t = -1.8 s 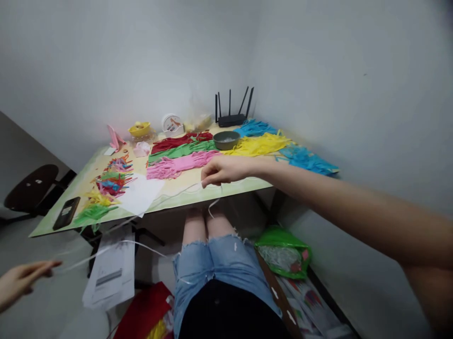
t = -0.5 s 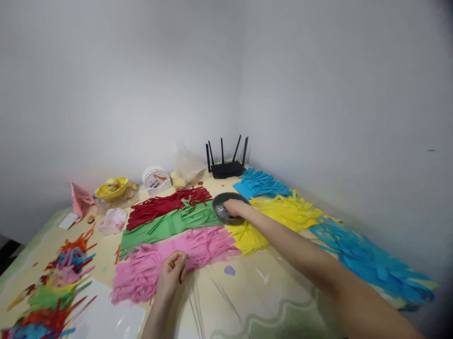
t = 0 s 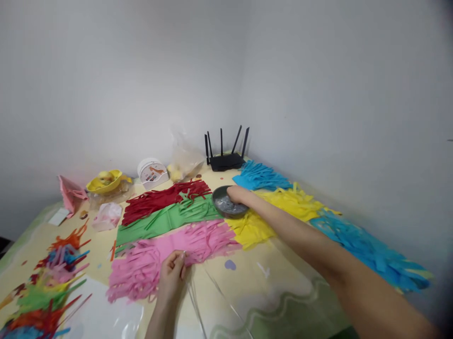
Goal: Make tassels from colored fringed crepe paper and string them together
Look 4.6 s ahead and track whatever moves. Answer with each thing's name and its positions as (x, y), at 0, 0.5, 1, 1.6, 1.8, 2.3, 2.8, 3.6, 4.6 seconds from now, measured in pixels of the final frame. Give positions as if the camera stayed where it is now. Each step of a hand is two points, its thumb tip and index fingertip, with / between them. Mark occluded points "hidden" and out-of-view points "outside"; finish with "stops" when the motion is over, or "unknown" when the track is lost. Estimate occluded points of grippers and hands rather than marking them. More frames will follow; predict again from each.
thin white ribbon: (195, 301) (191, 312) (190, 329) outside outside outside outside outside outside
multicolored paper tassel bunch: (32, 324) (32, 324) (32, 324) (32, 324) (32, 324) (32, 324) (32, 324) outside outside
small metal needle: hidden hidden (201, 231) outside outside outside outside hidden hidden
left hand: (185, 253)/(189, 258) (183, 253)/(186, 255) (183, 262)/(188, 260) outside outside outside outside outside outside
right hand: (228, 202)/(229, 197) (226, 204)/(228, 200) (200, 230)/(206, 233) outside outside outside outside outside outside

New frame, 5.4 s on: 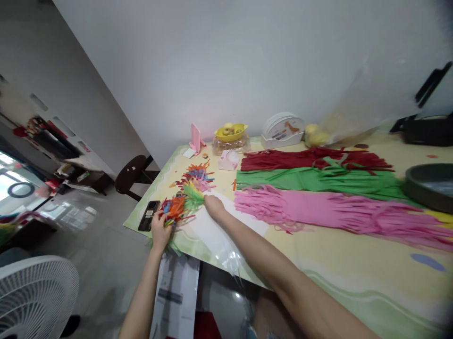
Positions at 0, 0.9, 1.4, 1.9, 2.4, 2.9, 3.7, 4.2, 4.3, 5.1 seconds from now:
thin white ribbon: (237, 273) (353, 306) (430, 280) (427, 282) (429, 285) hidden hidden hidden hidden outside
multicolored paper tassel bunch: (172, 210) (352, 239) (421, 214) (416, 209) (422, 211) (403, 216) (430, 229) (440, 226) (444, 222) (440, 220)
left hand: (169, 222)/(171, 214) (328, 208)/(308, 213) (381, 186)/(369, 191) (359, 184)/(349, 199) (368, 187)/(354, 203) (366, 195)/(347, 206) (362, 205)/(356, 212) (356, 185)/(348, 192) (360, 184)/(351, 195) (362, 185)/(352, 196)
right hand: (202, 205)/(204, 201) (349, 184)/(329, 181) (374, 176)/(367, 186) (378, 190)/(365, 198) (376, 193)/(369, 203) (371, 191)/(354, 190) (375, 185)/(362, 189) (390, 180)/(389, 192) (385, 186)/(407, 205) (384, 187)/(369, 195)

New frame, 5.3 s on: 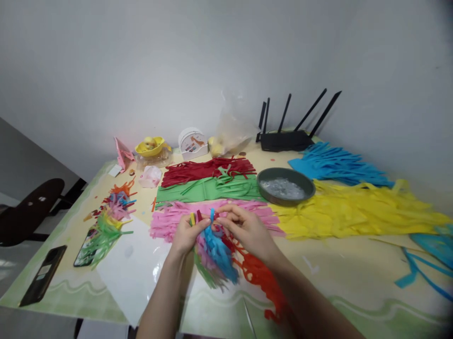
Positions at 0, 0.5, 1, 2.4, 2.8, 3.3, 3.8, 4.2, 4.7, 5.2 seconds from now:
thin white ribbon: (248, 316) (250, 316) (255, 319) (255, 320) hidden hidden hidden hidden (257, 320) (256, 320)
multicolored paper tassel bunch: (228, 257) (228, 259) (237, 264) (240, 258) (240, 263) (237, 259) (239, 261) (238, 256) stops
left hand: (213, 220)/(215, 225) (220, 227)/(221, 233) (223, 230)/(215, 236) (220, 224)/(222, 218) (227, 233)/(229, 232) (209, 218)/(208, 212) (207, 218)/(210, 212) (212, 225)/(221, 217) (218, 221)/(223, 219) (210, 217)/(213, 226)
right hand: (217, 218)/(214, 215) (233, 203)/(234, 206) (214, 220)/(214, 223) (255, 196)/(255, 198) (214, 223)/(212, 226) (218, 220)/(216, 222) (214, 221)/(214, 221) (217, 214)/(221, 216) (226, 211)/(223, 211) (223, 212)/(222, 210)

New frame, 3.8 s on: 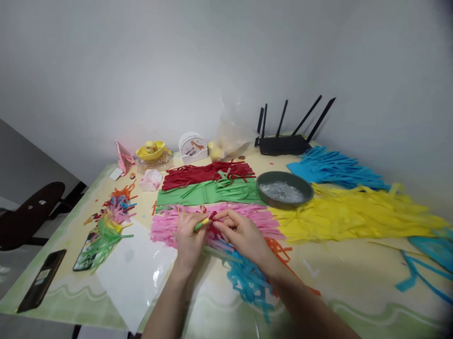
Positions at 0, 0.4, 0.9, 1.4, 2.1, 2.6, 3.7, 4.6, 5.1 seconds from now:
left hand: (208, 221)/(211, 215) (213, 228)/(221, 220) (218, 224)/(224, 222) (210, 220)/(213, 229) (210, 221)/(214, 217) (212, 223)/(217, 218) (219, 231)/(221, 230) (208, 220)/(208, 215) (208, 221)/(209, 217)
right hand: (215, 223)/(214, 223) (218, 217)/(221, 219) (226, 213)/(224, 214) (224, 215)/(222, 213) (218, 219)/(221, 215) (219, 217)/(217, 210) (215, 226)/(210, 226) (218, 222)/(220, 215) (218, 220)/(220, 214)

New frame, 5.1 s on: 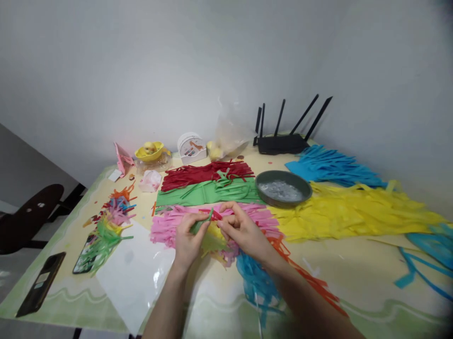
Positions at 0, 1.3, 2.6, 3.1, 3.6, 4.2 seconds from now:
thin white ribbon: (259, 323) (254, 252) (200, 251) (204, 249) (208, 248) (216, 262)
multicolored paper tassel bunch: (248, 264) (254, 264) (236, 256) stops
multicolored paper tassel bunch: (112, 223) (112, 223) (110, 217) (115, 213) (120, 209) (193, 259)
small metal needle: hidden hidden (204, 218) (214, 213) (223, 209) hidden
left hand: (208, 222)/(208, 218) (222, 266)/(225, 260) (125, 219)/(129, 211) unknown
right hand: (217, 220)/(219, 214) (347, 186)/(369, 177) (201, 228)/(208, 222) unknown

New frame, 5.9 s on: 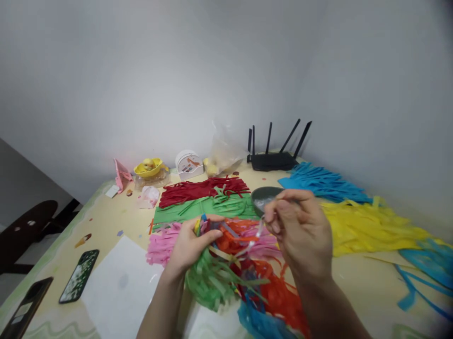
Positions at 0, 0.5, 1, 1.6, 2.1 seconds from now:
thin white ribbon: (251, 244) (240, 270) (239, 258) (239, 259) (245, 258)
left hand: (224, 232)/(224, 223) (231, 242)/(222, 238) (216, 228)/(213, 223) (227, 241)/(222, 236) (217, 224)/(218, 221)
right hand: (271, 203)/(273, 202) (218, 227)/(216, 229) (231, 217)/(231, 214) (221, 225)/(221, 227) (228, 217)/(227, 210)

